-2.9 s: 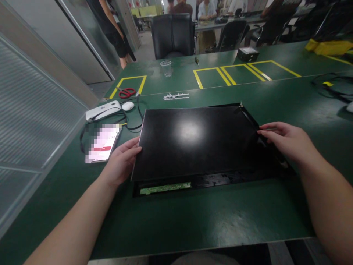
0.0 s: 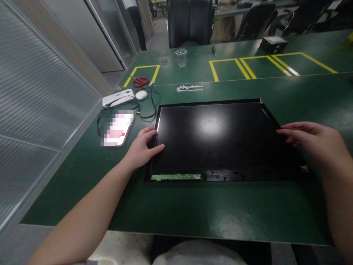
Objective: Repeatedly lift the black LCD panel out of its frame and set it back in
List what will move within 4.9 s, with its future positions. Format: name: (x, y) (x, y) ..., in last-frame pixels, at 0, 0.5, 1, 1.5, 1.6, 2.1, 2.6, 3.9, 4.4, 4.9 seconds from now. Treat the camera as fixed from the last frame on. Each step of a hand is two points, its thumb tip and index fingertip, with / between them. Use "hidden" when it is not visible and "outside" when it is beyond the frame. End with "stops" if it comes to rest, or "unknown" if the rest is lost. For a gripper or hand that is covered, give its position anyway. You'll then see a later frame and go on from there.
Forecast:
left hand: (164, 146)/(161, 133) (168, 150)/(163, 130) (174, 195)/(184, 152) (173, 186)/(185, 156) (172, 185)/(184, 156) (173, 185)/(185, 156) (173, 186)/(185, 156) (156, 143)/(154, 138) (155, 141)/(158, 143) (155, 137)/(155, 133)
right hand: (279, 131)/(281, 129) (278, 132)/(279, 130) (279, 133)/(278, 131) (278, 134)/(278, 132) (278, 134)/(277, 132) (276, 134)/(275, 133) (275, 135)/(275, 133) (280, 134)/(280, 131) (277, 135)/(277, 134) (277, 134)/(275, 133)

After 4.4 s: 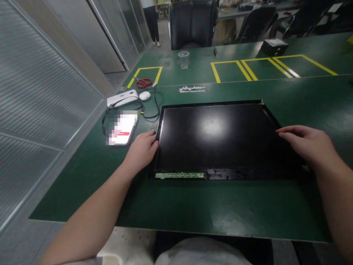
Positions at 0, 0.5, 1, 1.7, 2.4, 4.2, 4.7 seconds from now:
left hand: (158, 141)/(161, 142) (159, 137)/(159, 132) (157, 134)/(157, 131) (165, 139)/(153, 124) (160, 138)/(164, 124) (151, 122)/(169, 128) (170, 138)/(172, 140)

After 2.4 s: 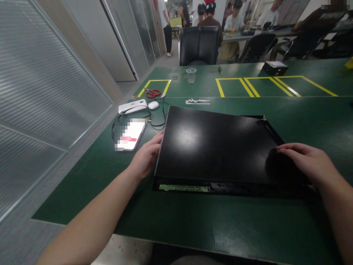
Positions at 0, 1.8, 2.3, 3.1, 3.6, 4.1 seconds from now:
black LCD panel: (222, 145) hidden hidden (334, 125) (338, 125) (331, 128)
left hand: (167, 146)/(171, 133) (160, 131)/(175, 138) (176, 147)/(177, 149) (178, 161)/(184, 159) (171, 150)/(165, 136) (171, 152)/(165, 137)

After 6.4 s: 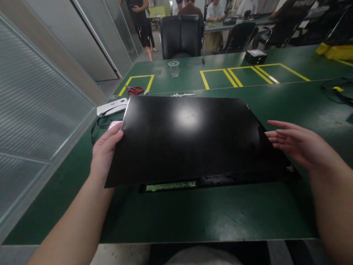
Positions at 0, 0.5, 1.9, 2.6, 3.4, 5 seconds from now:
black LCD panel: (192, 138) (196, 140) (201, 142) (201, 140) (204, 140) (206, 141)
left hand: (129, 133)/(127, 123) (135, 134)/(131, 125) (144, 139)/(143, 130) (144, 143)/(147, 128) (149, 144)/(149, 131) (151, 145)/(152, 132)
right hand: (273, 133)/(267, 124) (271, 133)/(273, 122) (273, 135)/(273, 124) (271, 135)/(272, 125) (269, 135)/(271, 128) (268, 135)/(267, 134)

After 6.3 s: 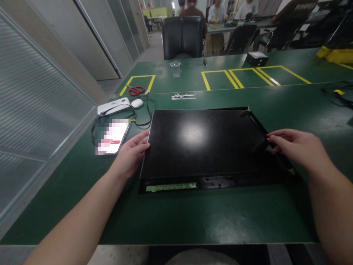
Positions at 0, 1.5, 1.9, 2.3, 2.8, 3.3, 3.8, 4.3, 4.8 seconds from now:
left hand: (152, 146)/(152, 132) (152, 143)/(151, 129) (153, 148)/(147, 131) (154, 147)/(149, 140) (155, 148)/(151, 143) (156, 149)/(153, 144) stops

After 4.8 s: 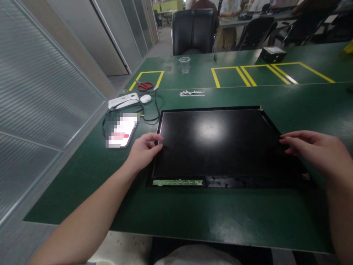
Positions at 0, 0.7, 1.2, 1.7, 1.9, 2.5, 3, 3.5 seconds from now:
left hand: (164, 146)/(161, 141) (164, 146)/(162, 141) (165, 146)/(163, 143) (168, 149)/(167, 144) (174, 165)/(176, 147) (177, 195)/(187, 159) stops

